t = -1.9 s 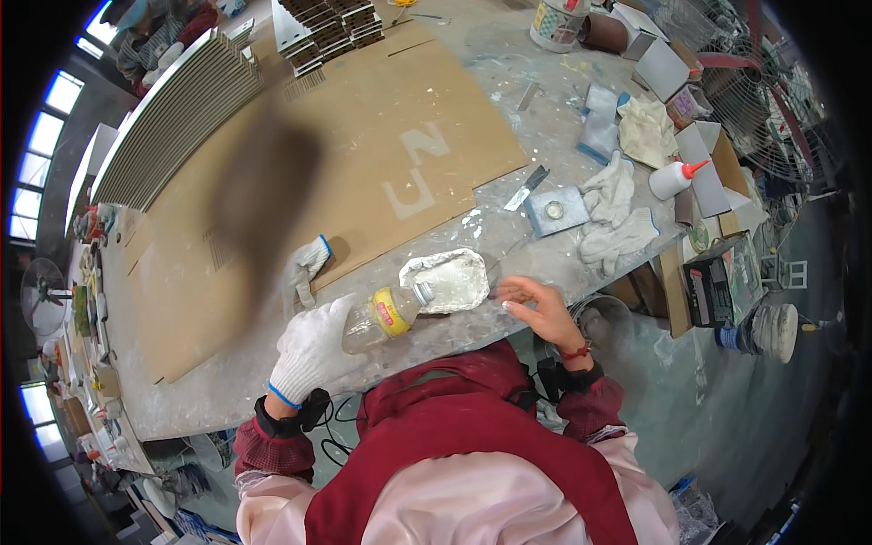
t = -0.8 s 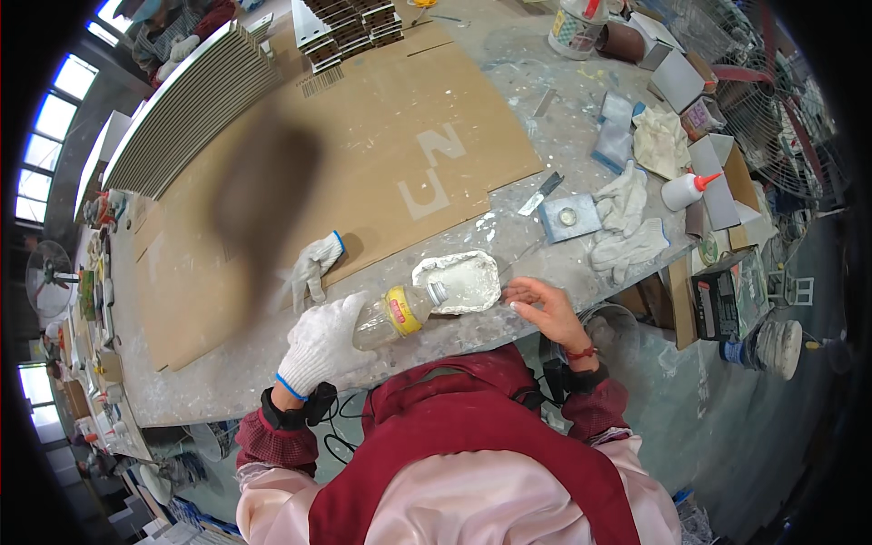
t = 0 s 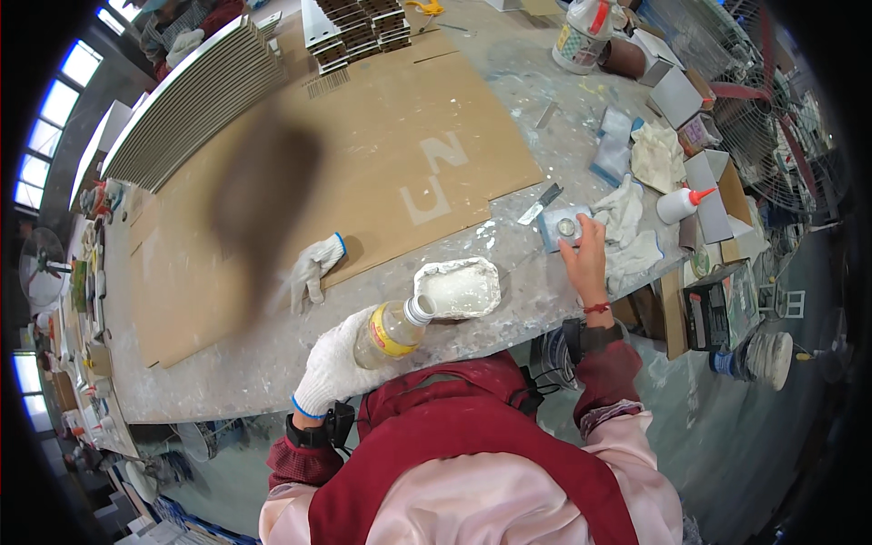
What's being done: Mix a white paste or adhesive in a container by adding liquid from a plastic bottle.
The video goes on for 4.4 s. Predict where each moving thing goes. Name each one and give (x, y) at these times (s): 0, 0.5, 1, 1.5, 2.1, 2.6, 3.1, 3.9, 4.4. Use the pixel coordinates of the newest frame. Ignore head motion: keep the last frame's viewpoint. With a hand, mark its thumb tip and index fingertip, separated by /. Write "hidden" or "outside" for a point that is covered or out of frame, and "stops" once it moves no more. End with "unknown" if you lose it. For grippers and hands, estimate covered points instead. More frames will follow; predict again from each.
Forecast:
clear plastic bottle with yellow label: (388, 334) (375, 327) (385, 323) (394, 315) (395, 315) (395, 316) (394, 316) (425, 345) (438, 355)
small silver bottle cap: (567, 228) (566, 227) (560, 255) (546, 270) (538, 276) (531, 281) (527, 285) (462, 336) (472, 356)
left hand: (396, 367)/(375, 311) (380, 366)/(358, 310) (372, 361)/(359, 305) (375, 356)/(361, 300) (374, 356)/(359, 303) (373, 356)/(359, 303) (370, 359)/(357, 305) (411, 382)/(409, 318) (420, 387)/(420, 326)
right hand: (559, 242)/(574, 216) (554, 235)/(564, 213) (547, 264)/(559, 246) (535, 279)/(542, 256) unknown

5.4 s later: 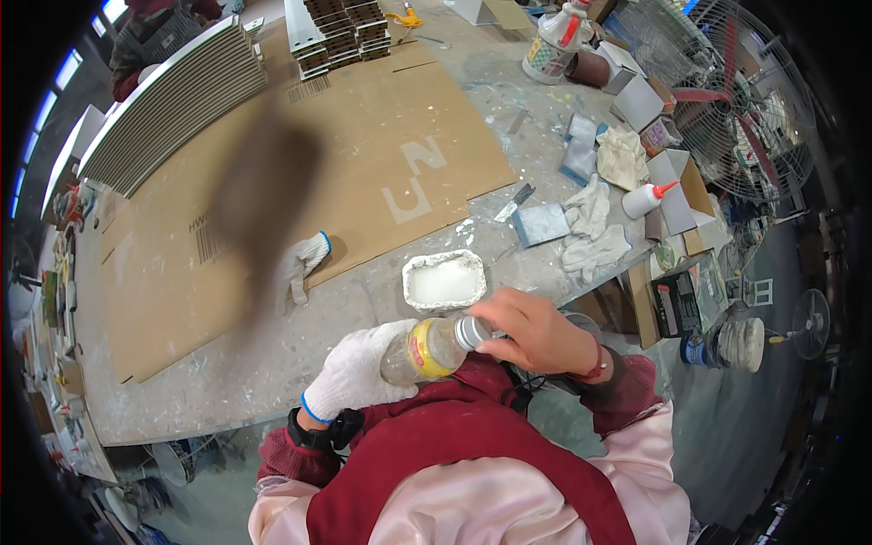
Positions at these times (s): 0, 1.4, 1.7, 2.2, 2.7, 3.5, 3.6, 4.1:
clear plastic bottle with yellow label: (426, 350) (422, 210) (427, 192) (448, 178) (505, 125) (599, 92) (594, 93) (592, 85)
small silver bottle cap: (473, 332) (461, 188) (459, 163) (475, 147) hidden hidden hidden hidden
left hand: (412, 390)/(412, 324) (385, 259)/(369, 190) (400, 245)/(382, 179) (417, 232)/(399, 167) (449, 193)/(426, 128) (383, 343)/(353, 300) (409, 337)/(377, 284) (439, 314)/(408, 257)
right hand: (479, 351)/(471, 313) (448, 187)/(458, 179) (455, 153)/(471, 152) (469, 139)/(473, 136) (510, 84)/(525, 77) (608, 60)/(616, 56) (604, 62)/(614, 57) (523, 200)/(517, 193)

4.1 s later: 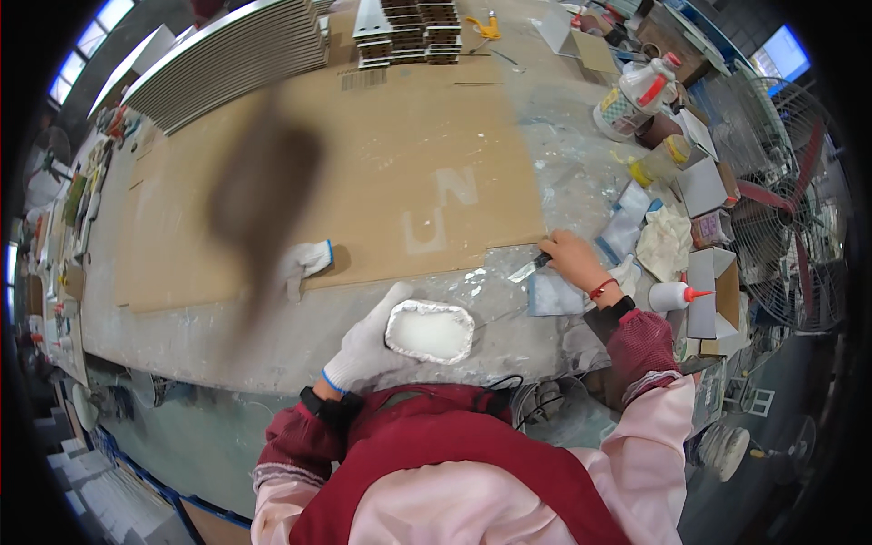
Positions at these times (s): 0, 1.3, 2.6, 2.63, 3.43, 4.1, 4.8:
small metal scraper blade with dark handle: (531, 266) (412, 337) (407, 339) (406, 340) (413, 341) hidden hidden
left hand: (419, 358)/(407, 293) (436, 360)/(423, 289) (439, 359)/(427, 296) (439, 359)/(427, 296) (437, 357)/(424, 294) (441, 351)/(423, 286) (444, 356)/(427, 290)
right hand: (548, 260)/(543, 251) (473, 334)/(475, 332) (478, 339)/(478, 336) (475, 340)/(476, 337) (485, 342)/(476, 335) (464, 341)/(459, 336) (453, 341)/(446, 334)

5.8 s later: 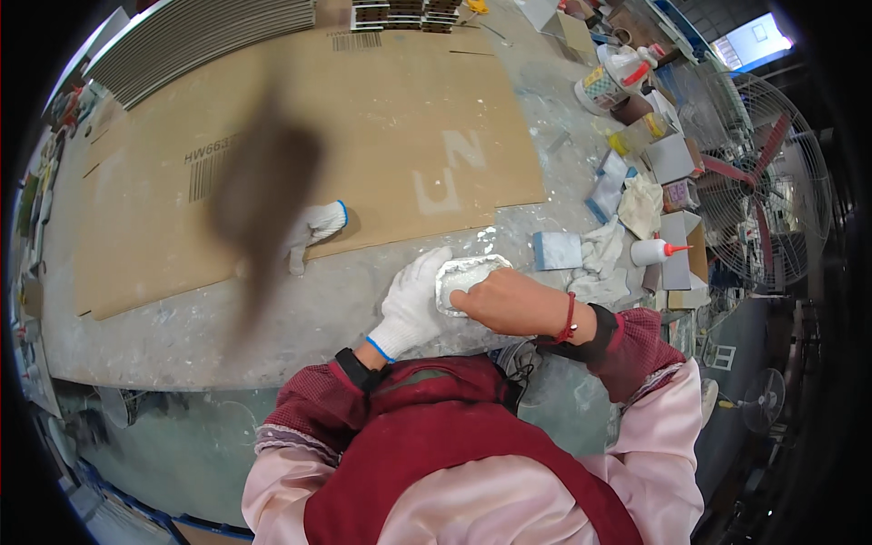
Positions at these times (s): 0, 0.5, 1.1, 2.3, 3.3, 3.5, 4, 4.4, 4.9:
small metal scraper blade with dark handle: hidden hidden hidden (455, 289) (457, 289) (462, 288) (474, 286) (475, 277) (477, 264)
left hand: (456, 310)/(441, 251) (452, 307)/(439, 249) (461, 316)/(440, 252) (451, 305)/(438, 253) (455, 309)/(437, 252) (451, 305)/(436, 253) (459, 315)/(435, 250) (456, 301)/(447, 232) (471, 307)/(455, 234)
right hand: (474, 310)/(469, 303) (454, 311)/(452, 304) (471, 296)/(465, 288) (454, 293)/(465, 290) (460, 287)/(470, 288) (453, 288)/(463, 289) (488, 292)/(491, 290) (480, 266)/(487, 265) (494, 264)/(495, 263)

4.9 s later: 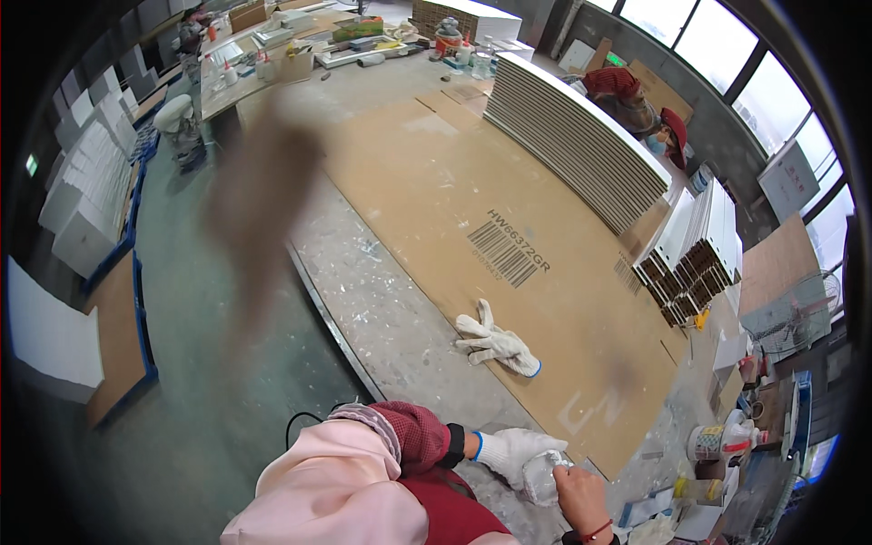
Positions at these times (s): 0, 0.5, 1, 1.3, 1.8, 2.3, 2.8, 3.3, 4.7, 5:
small metal scraper blade with dark handle: (552, 470) (557, 467) (577, 477) (573, 472) (566, 462) (560, 475) (572, 490) (576, 474) (569, 490) (571, 488)
right hand: (560, 480)/(560, 480) (568, 478)/(569, 476) (565, 496)/(568, 497) (563, 493)/(566, 493) (551, 484)/(555, 484) (534, 492)/(537, 493) (565, 506)/(568, 506) (567, 492)/(570, 491) (556, 511)/(559, 511) (562, 500)/(563, 508)

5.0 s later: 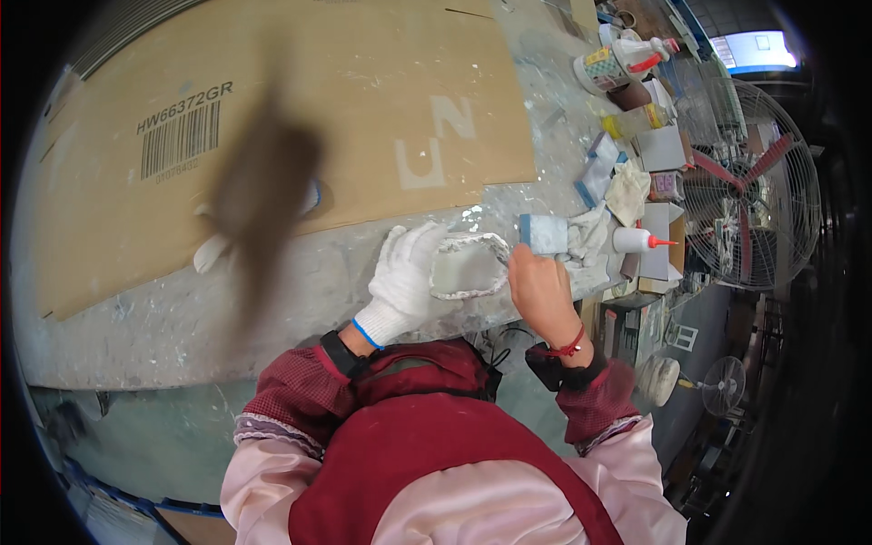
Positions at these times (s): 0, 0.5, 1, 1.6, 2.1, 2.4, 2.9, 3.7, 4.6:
small rectangular tub of white paste: (470, 266) (469, 267) (472, 261) (464, 255) (439, 256) (445, 256) (429, 247) (435, 251) (450, 250)
small metal scraper blade with dark handle: (503, 258) (498, 257) (489, 268) (521, 269) (546, 269) (560, 269) (568, 241) (577, 206) hidden
left hand: (450, 298)/(438, 228) (447, 297)/(440, 230) (451, 293)/(439, 225) (445, 292)/(437, 228) (429, 292)/(415, 220) (430, 292)/(417, 217) (368, 302)/(349, 238) (317, 408)/(267, 365) (310, 445)/(262, 422)
right hand: (508, 261)/(518, 267) (512, 262)/(515, 260) (490, 288)/(492, 284) (495, 273)/(499, 270) (487, 273)/(492, 265) (543, 275)/(547, 256) (502, 208)/(531, 169) (456, 288)/(460, 214) (466, 276)/(455, 214)

